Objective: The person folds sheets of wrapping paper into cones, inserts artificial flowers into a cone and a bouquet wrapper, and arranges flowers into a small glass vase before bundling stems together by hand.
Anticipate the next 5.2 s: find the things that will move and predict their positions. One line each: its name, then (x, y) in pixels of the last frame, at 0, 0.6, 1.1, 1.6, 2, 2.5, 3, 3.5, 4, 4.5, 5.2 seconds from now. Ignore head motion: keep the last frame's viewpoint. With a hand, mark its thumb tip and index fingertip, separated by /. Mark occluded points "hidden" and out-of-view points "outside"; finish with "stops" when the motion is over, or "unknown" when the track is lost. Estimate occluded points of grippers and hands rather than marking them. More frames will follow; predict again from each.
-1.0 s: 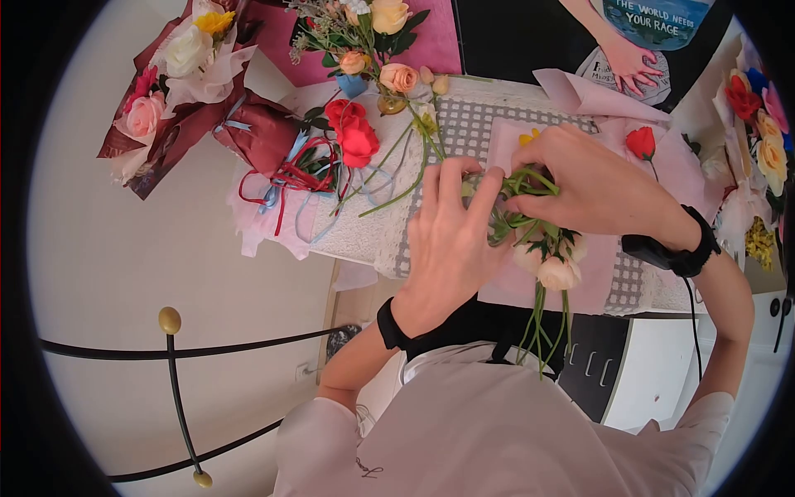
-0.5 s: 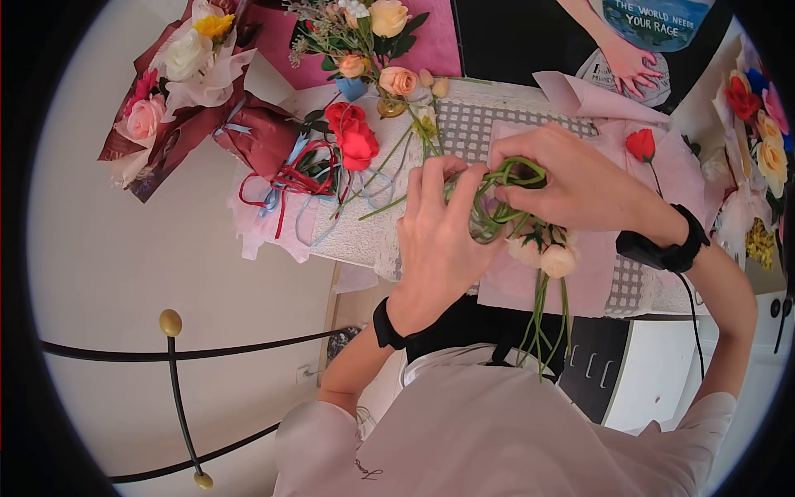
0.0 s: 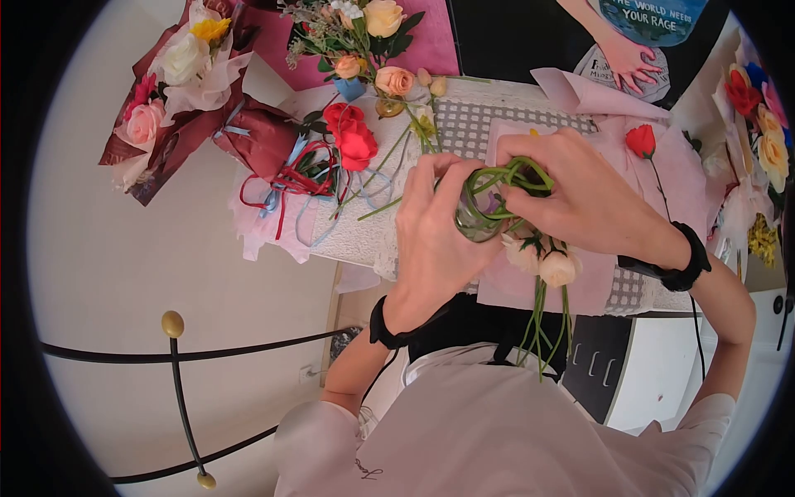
small round glass vase: (478, 211) (470, 212) (455, 191) (431, 208) (416, 216) (411, 210) stops
peach and cream flower bunch with coiled stems: (532, 221) (530, 209) (521, 176) (533, 156) (533, 156) (535, 163) (533, 157) (532, 166) (546, 149) (521, 119) (563, 131)
small purple blossom: hidden (478, 204) (466, 170) (461, 174) stops
left hand: (500, 219)/(483, 169) (496, 225)/(482, 171) (476, 203)/(450, 161) (457, 223)/(436, 178) (439, 231)/(415, 186) (436, 228)/(403, 176) (423, 220)/(379, 172) (514, 177)/(488, 113) (511, 149)/(517, 131) (497, 144)/(504, 132) (530, 155)/(538, 139)
right hand: (516, 189)/(522, 172) (504, 190)/(503, 175) (503, 155)/(507, 134) (515, 135)/(519, 121) (515, 141)/(514, 118) (523, 145)/(520, 124) (515, 143)/(509, 119) (520, 179)/(498, 134) (513, 151)/(503, 109) (608, 95)/(595, 76) (575, 172)/(574, 134)

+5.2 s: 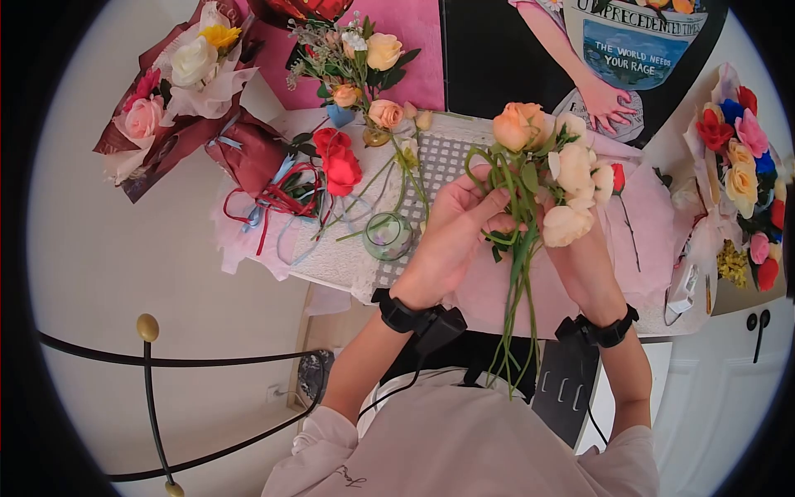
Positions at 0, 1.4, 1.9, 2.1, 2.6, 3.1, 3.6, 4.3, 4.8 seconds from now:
peach and cream flower bunch with coiled stems: (537, 171) (574, 166) (580, 166) (589, 163) (616, 153) (624, 148) (634, 149) (605, 148) (596, 155)
left hand: (505, 192)/(513, 178) (509, 185)/(517, 183) (497, 177)/(508, 176) (494, 179)/(505, 182) (505, 198)/(518, 209) (497, 197)/(514, 209) (463, 194)/(481, 197) (521, 223)/(505, 173) (566, 203)/(548, 155)
right hand: (544, 208)/(546, 174) (590, 170)/(578, 149) (592, 168)/(580, 152) (603, 165)/(590, 146) (626, 153)/(620, 131) (634, 149)/(627, 128) (648, 147)/(641, 124) (600, 156)/(601, 125) (593, 172)/(591, 145)

